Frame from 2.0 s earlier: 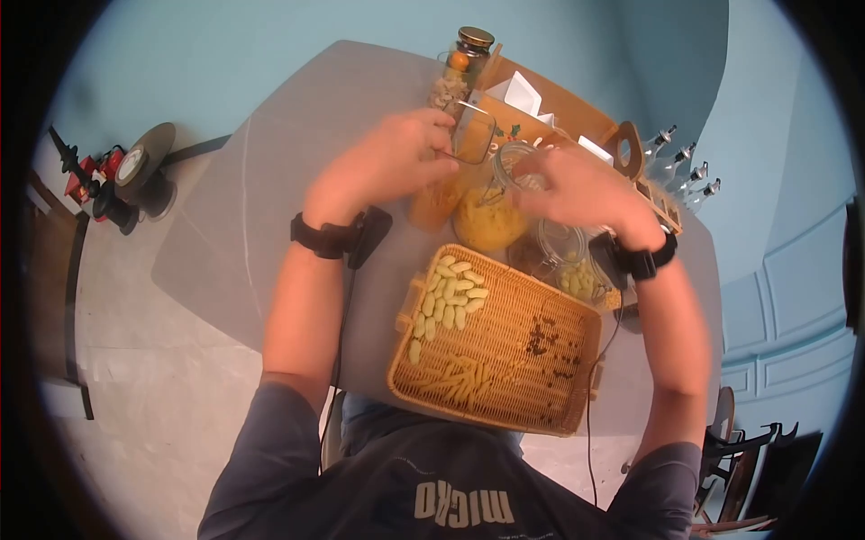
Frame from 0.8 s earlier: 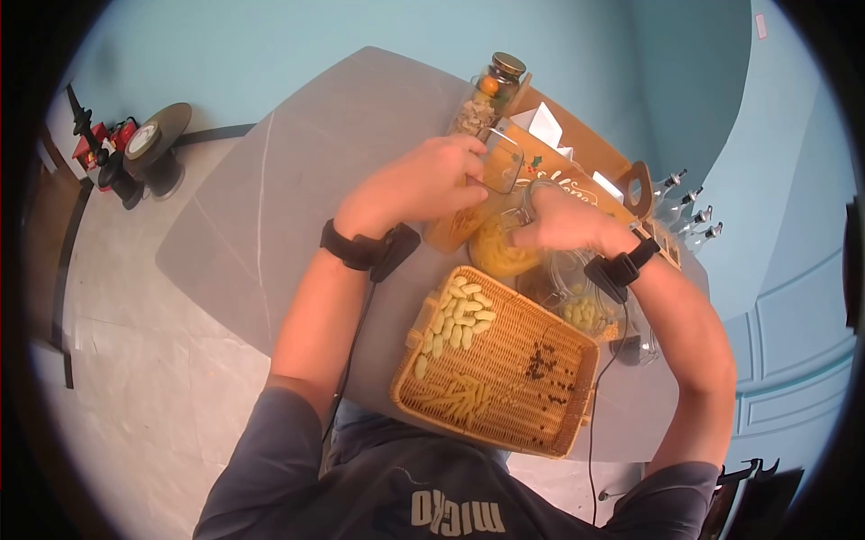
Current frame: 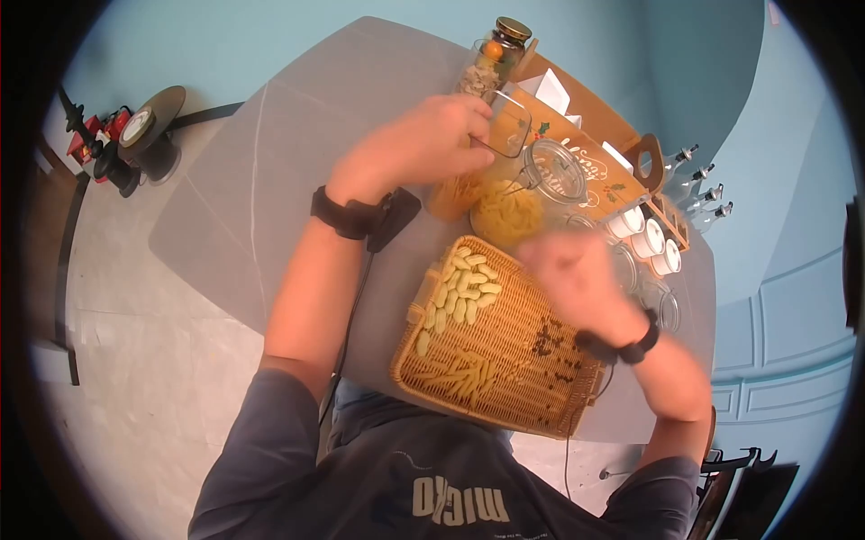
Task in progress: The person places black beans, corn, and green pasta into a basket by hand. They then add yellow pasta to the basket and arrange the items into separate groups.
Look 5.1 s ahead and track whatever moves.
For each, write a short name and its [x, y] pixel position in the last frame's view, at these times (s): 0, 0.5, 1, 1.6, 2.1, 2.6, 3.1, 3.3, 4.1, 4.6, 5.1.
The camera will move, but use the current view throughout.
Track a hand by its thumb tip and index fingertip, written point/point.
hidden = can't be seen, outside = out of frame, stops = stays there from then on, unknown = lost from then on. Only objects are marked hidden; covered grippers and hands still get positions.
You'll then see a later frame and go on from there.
handful of yellow penne pasta: [530, 256] [468, 360] [470, 361] [479, 369] [479, 369] [479, 369] hidden hidden hidden hidden hidden
left hand: [487, 157]/[466, 148] [486, 156]/[467, 147] [486, 156]/[469, 147] [487, 156]/[471, 149] [484, 157]/[475, 146] [472, 147]/[472, 125] [475, 151]/[473, 108] [478, 150]/[472, 104] [474, 148]/[479, 113] [472, 149]/[483, 113] [478, 149]/[487, 106]
right hand: [517, 248]/[535, 272] [451, 334]/[453, 352] [456, 334]/[487, 365] [560, 225]/[544, 299] [611, 70]/[575, 107] [508, 121]/[500, 125] [491, 149]/[494, 155] [483, 153]/[488, 153] [476, 182]/[473, 158] [481, 174]/[481, 154] [512, 149]/[514, 145]

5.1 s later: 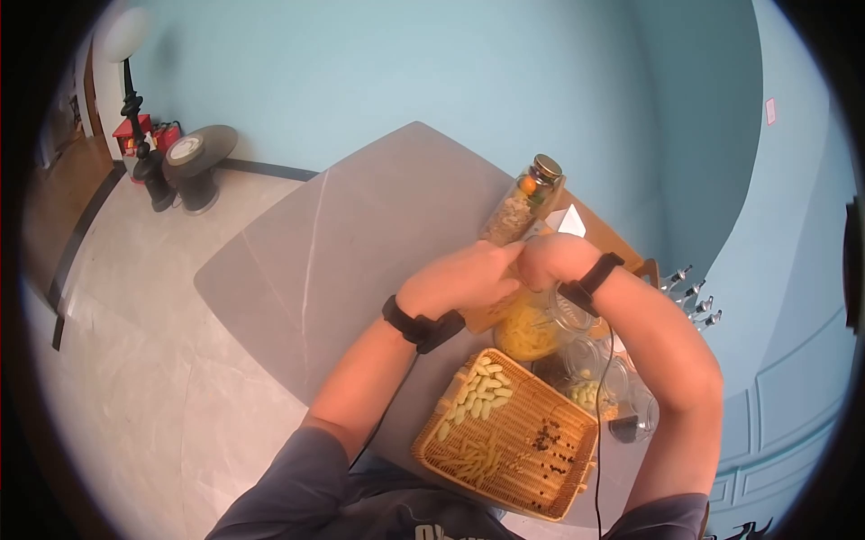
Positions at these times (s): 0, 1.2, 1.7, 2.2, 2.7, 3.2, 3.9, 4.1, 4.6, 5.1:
bundle of dry spaghetti: hidden [549, 256] [510, 247] [510, 261] [535, 244] [530, 244] [503, 180] [514, 182] [521, 185] [524, 184]
left hand: [515, 284]/[525, 248] [546, 264]/[541, 256] [478, 184]/[534, 192] [454, 181]/[522, 190] [524, 211]/[536, 229] [538, 257]/[525, 260] [499, 202]/[474, 226] [506, 205]/[475, 228] [509, 209]/[481, 233] [515, 210]/[491, 234]
right hand: [536, 280]/[537, 276] [576, 267]/[581, 265] [546, 252]/[552, 255] [542, 260]/[549, 262] [567, 240]/[572, 246] [551, 244]/[551, 239] [535, 277]/[533, 270] [516, 290]/[523, 274] [523, 281]/[522, 272] [566, 244]/[552, 228]

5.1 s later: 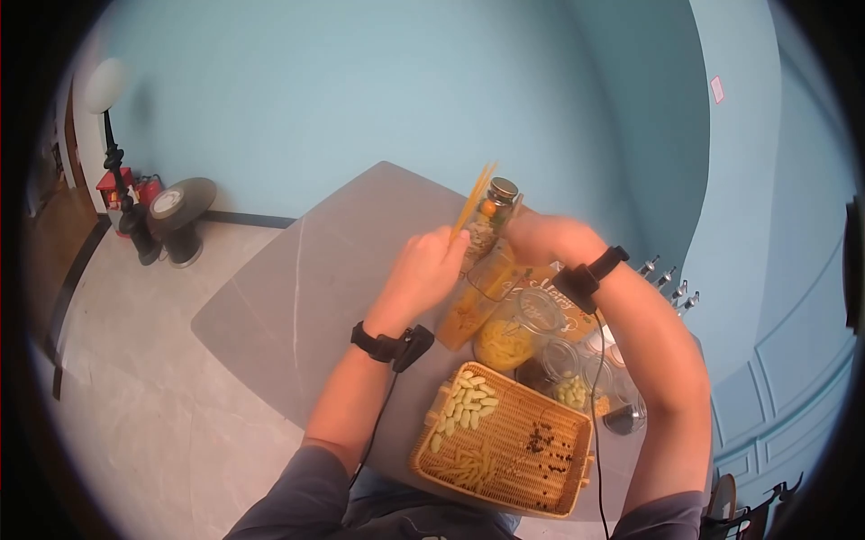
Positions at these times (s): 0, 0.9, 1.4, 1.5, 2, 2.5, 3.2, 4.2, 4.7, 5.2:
bundle of dry spaghetti: [470, 207] [487, 219] [499, 220] [506, 235] [490, 237] [590, 283] [576, 408] [584, 400] stops
left hand: [464, 230]/[449, 255] [482, 248]/[477, 268] [500, 258]/[492, 274] [505, 273]/[495, 282] [413, 218]/[478, 215] [552, 306]/[547, 304] [578, 428]/[562, 417] [587, 404]/[594, 388] [596, 410]/[620, 368] [591, 404]/[594, 393]
right hand: [525, 256]/[511, 243] [523, 230]/[533, 230] [486, 226]/[489, 244] [469, 227]/[488, 256] [450, 226]/[463, 259] [562, 255]/[553, 292] [572, 402]/[579, 398] [568, 407]/[557, 406] [574, 404]/[554, 399] [566, 411]/[550, 407]

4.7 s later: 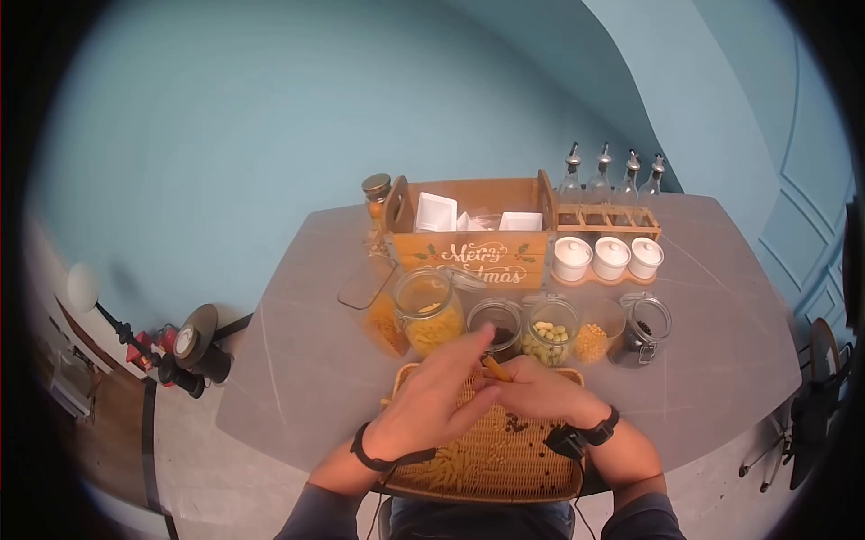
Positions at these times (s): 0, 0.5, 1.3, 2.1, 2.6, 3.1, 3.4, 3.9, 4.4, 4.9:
bundle of dry spaghetti: [496, 369] [492, 377] [496, 382] [482, 393] [499, 377] [494, 419] [483, 415] [494, 422] stops
left hand: [493, 391]/[494, 334] [485, 386]/[479, 373] [483, 385]/[478, 379] [310, 275]/[308, 278] [341, 278]/[332, 281] [335, 284]/[330, 288] [331, 283]/[326, 288] [327, 288]/[324, 290] [347, 340]/[340, 349] [386, 407]/[376, 409]
right hand: [480, 386]/[461, 385] [472, 398]/[464, 394] [471, 400]/[489, 420] [460, 410]/[469, 420] [494, 388]/[513, 381] [508, 433]/[509, 426] [498, 429]/[500, 428] [536, 420]/[551, 417] [607, 405]/[615, 416] [586, 405]/[595, 415]

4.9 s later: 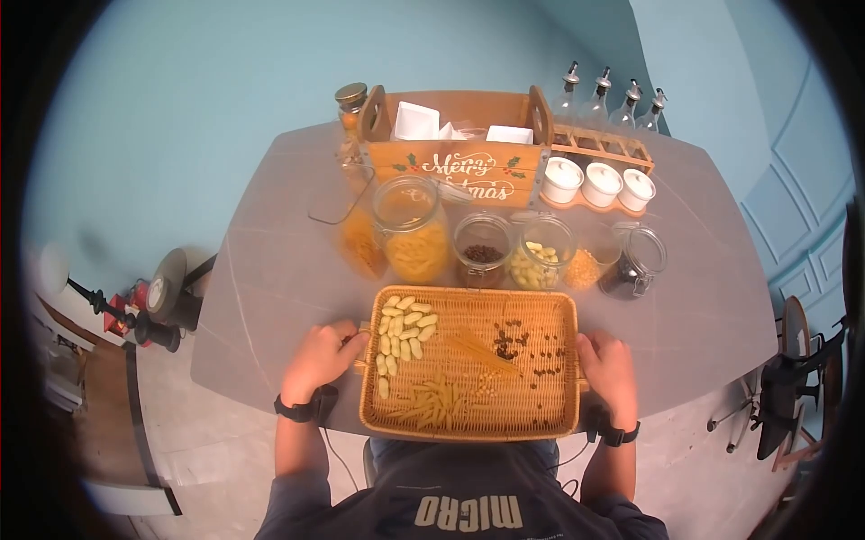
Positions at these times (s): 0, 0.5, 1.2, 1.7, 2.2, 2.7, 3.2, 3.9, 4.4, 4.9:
left hand: [365, 338]/[354, 341] [366, 335]/[354, 337] [386, 304]/[373, 311] [387, 305]/[376, 309] [386, 303]/[376, 308] [257, 429]/[175, 255] [147, 419]/[92, 296] [238, 442]/[179, 270] [155, 397]/[119, 232] [290, 230]/[291, 212]
right hand: [581, 336]/[588, 348] [581, 332]/[588, 342] [567, 346]/[570, 340] [518, 323]/[513, 317] [515, 326]/[515, 323] [524, 337]/[515, 333] [518, 328]/[514, 323] [520, 323]/[515, 319] [517, 327]/[514, 321] [527, 328]/[517, 322]

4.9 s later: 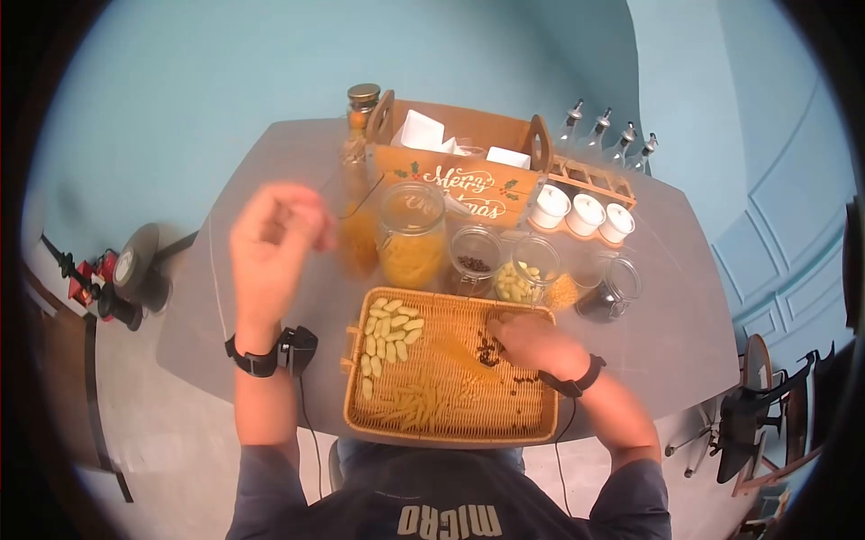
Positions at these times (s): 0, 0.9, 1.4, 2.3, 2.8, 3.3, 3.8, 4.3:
left hand: [314, 212]/[316, 195] [355, 287]/[348, 289] [353, 284]/[344, 286] stops
right hand: [510, 339]/[501, 333] [509, 335]/[510, 333] [511, 337]/[506, 335] [503, 263]/[504, 260] [491, 242]/[493, 240] [503, 326]/[501, 325] [488, 340]/[487, 341] [484, 344]/[482, 346]

